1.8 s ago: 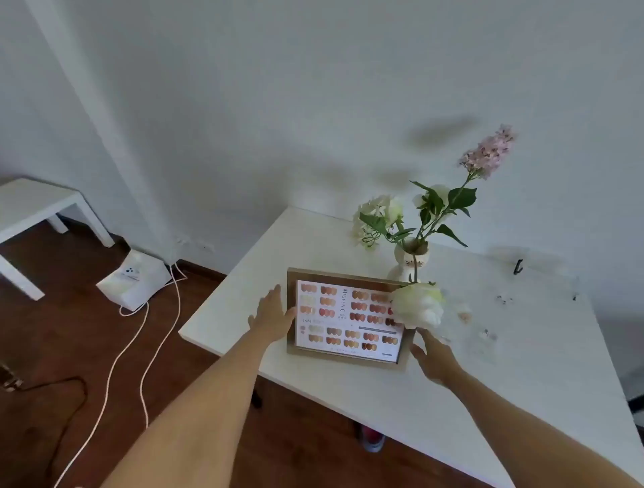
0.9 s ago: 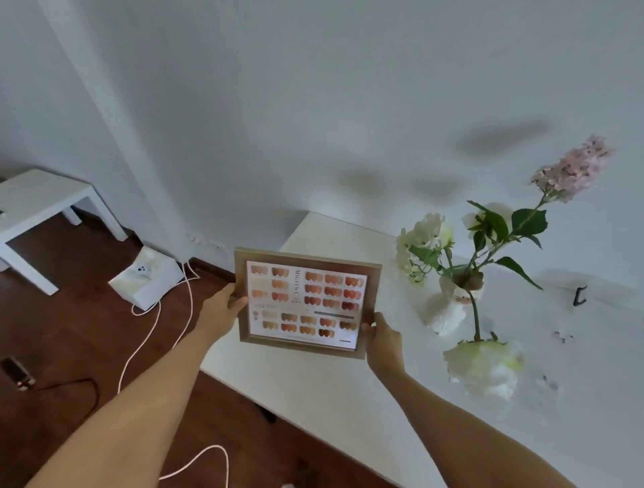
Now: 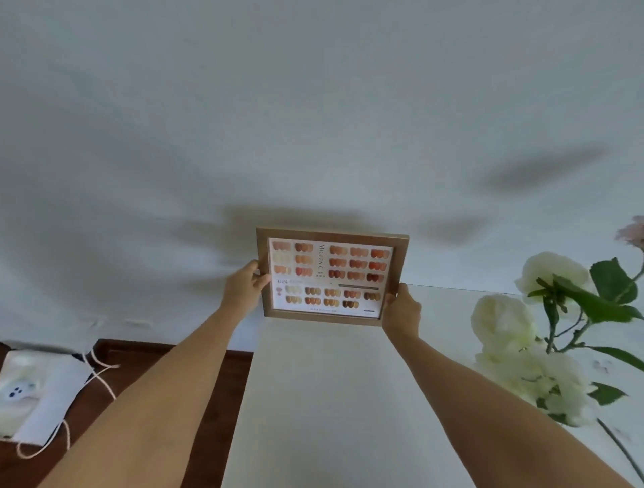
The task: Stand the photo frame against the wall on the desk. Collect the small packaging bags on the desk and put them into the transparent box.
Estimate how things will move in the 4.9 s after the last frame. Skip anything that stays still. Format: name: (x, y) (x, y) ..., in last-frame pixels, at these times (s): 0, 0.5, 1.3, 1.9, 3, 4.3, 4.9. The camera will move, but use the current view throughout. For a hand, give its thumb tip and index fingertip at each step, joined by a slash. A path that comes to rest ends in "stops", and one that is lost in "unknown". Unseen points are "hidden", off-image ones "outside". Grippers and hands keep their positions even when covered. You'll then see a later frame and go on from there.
wooden photo frame: (330, 277) (331, 260) (326, 252) stops
small clear bag with orange pieces: (585, 416) (585, 416) (585, 416) (585, 416) (585, 416) (605, 408) outside
small clear bag with metallic charms: (626, 441) (626, 441) (626, 441) (626, 441) (626, 441) outside outside
left hand: (269, 274)/(266, 271) (274, 258)/(271, 258) (276, 272)/(255, 252) (339, 406)/(321, 369) outside/(598, 442) (615, 422)/(604, 403) outside
right hand: (393, 293)/(388, 294) (389, 278)/(383, 277) (393, 300)/(404, 291) (484, 477)/(484, 437) outside outside outside

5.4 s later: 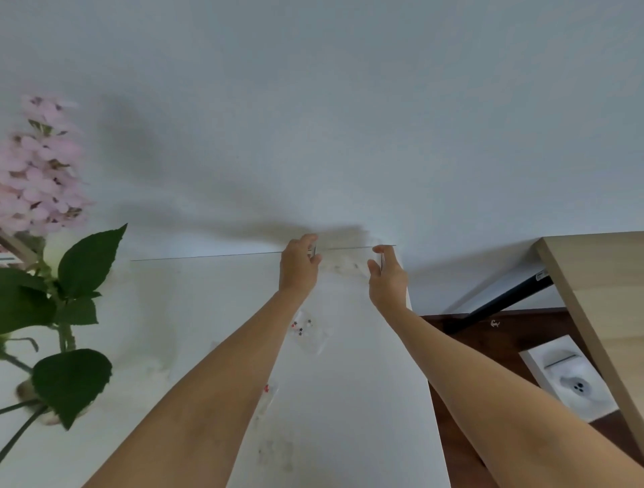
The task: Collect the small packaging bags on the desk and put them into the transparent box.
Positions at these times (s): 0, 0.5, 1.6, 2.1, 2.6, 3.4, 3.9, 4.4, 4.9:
small clear bag with dark beads: (306, 329) (306, 329) (336, 378) (367, 305) (360, 232) hidden hidden hidden hidden
small clear bag with red pieces: (266, 394) (266, 394) (250, 400) (277, 318) (319, 236) (339, 258) hidden hidden hidden
small clear bag with pale pieces: (277, 453) (277, 453) (277, 453) (277, 453) (277, 453) (277, 453) (277, 453) (286, 438) (296, 442)
small clear bag with white pieces: (194, 394) (194, 394) (194, 394) hidden hidden hidden hidden hidden (212, 390)
left hand: (316, 257)/(317, 239) (276, 267)/(276, 256) (247, 404)/(241, 370) (276, 319)/(266, 295) (302, 230)/(307, 226) (290, 272)/(284, 256) (220, 396)/(205, 368) (192, 424)/(206, 406) (211, 400)/(203, 382)
right hand: (376, 260)/(374, 253) (385, 269)/(384, 264) (342, 397)/(345, 380) (377, 322)/(378, 309) (385, 242)/(378, 227) (379, 260)/(373, 241) (294, 398)/(299, 375) (288, 452)/(281, 418) (294, 453)/(295, 433)

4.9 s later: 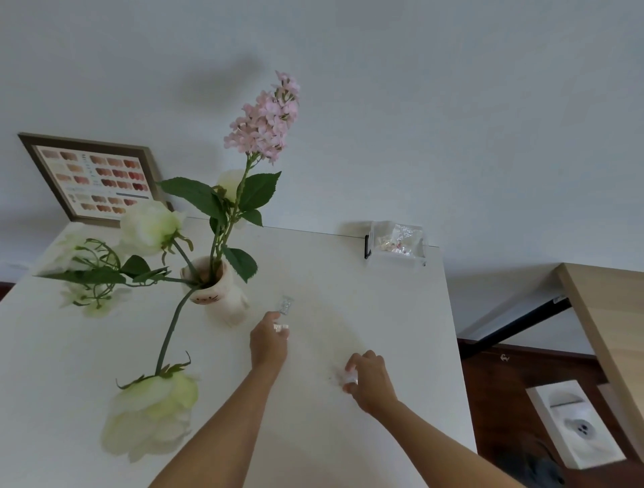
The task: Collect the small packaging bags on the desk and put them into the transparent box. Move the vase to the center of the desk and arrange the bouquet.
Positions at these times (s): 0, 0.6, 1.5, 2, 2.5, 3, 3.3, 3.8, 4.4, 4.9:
white ceramic vase with flowers: (216, 292) (216, 292) (216, 292) (216, 292) (216, 292) (216, 292) (216, 292) (224, 264) (248, 225) (241, 232)
long-stemmed white rose: (150, 413) (150, 413) (150, 413) (150, 413) (150, 413) (150, 413) (150, 413) (160, 356) (148, 241) (180, 273)
pink lilac sprig: (264, 121) (264, 121) (264, 121) (264, 121) (264, 121) (264, 121) (264, 121) (302, 115) (369, 132) (376, 129)
small clear bag with pale pieces: (347, 377) (391, 336) (418, 235) hidden hidden hidden hidden hidden hidden hidden
small clear bag with white pieces: (281, 327) (287, 303) (384, 226) hidden hidden hidden hidden hidden hidden hidden
tiny clear bag with silver pieces: (286, 304) (279, 299) (380, 226) hidden hidden hidden hidden hidden hidden hidden
left hand: (285, 329)/(279, 315) (292, 306)/(283, 301) (383, 225)/(378, 227) (377, 238)/(368, 230) (352, 245)/(337, 237) (241, 318)/(218, 315) (226, 314)/(207, 305) (231, 286)/(219, 272) (249, 229)/(248, 227) (217, 273)/(218, 272)
right hand: (346, 383)/(347, 370) (397, 341)/(398, 340) (424, 238)/(424, 238) (418, 251)/(428, 239) (419, 247)/(434, 230) (334, 283)/(337, 262) (260, 296)/(259, 276) (240, 281)/(243, 263) (260, 253)/(270, 239) (323, 221)/(325, 213)

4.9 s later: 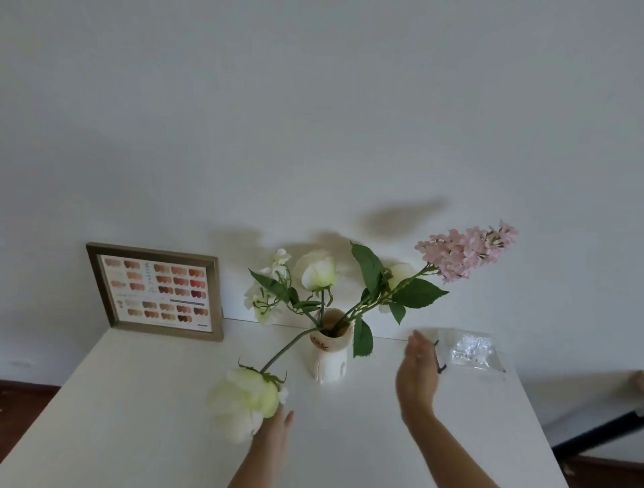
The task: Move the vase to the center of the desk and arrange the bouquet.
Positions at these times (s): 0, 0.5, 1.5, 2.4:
long-stemmed white rose: (245, 400) (248, 365) (317, 311) (315, 322)
pink lilac sprig: (465, 251) (457, 245) (352, 255) (367, 253)
left hand: (289, 401)/(284, 395) (207, 352)/(238, 335) (306, 288)/(282, 272) (291, 283)/(296, 266)
right hand: (413, 343)/(410, 330) (394, 278)/(392, 282) (344, 298)/(340, 299) (378, 283)/(381, 272)

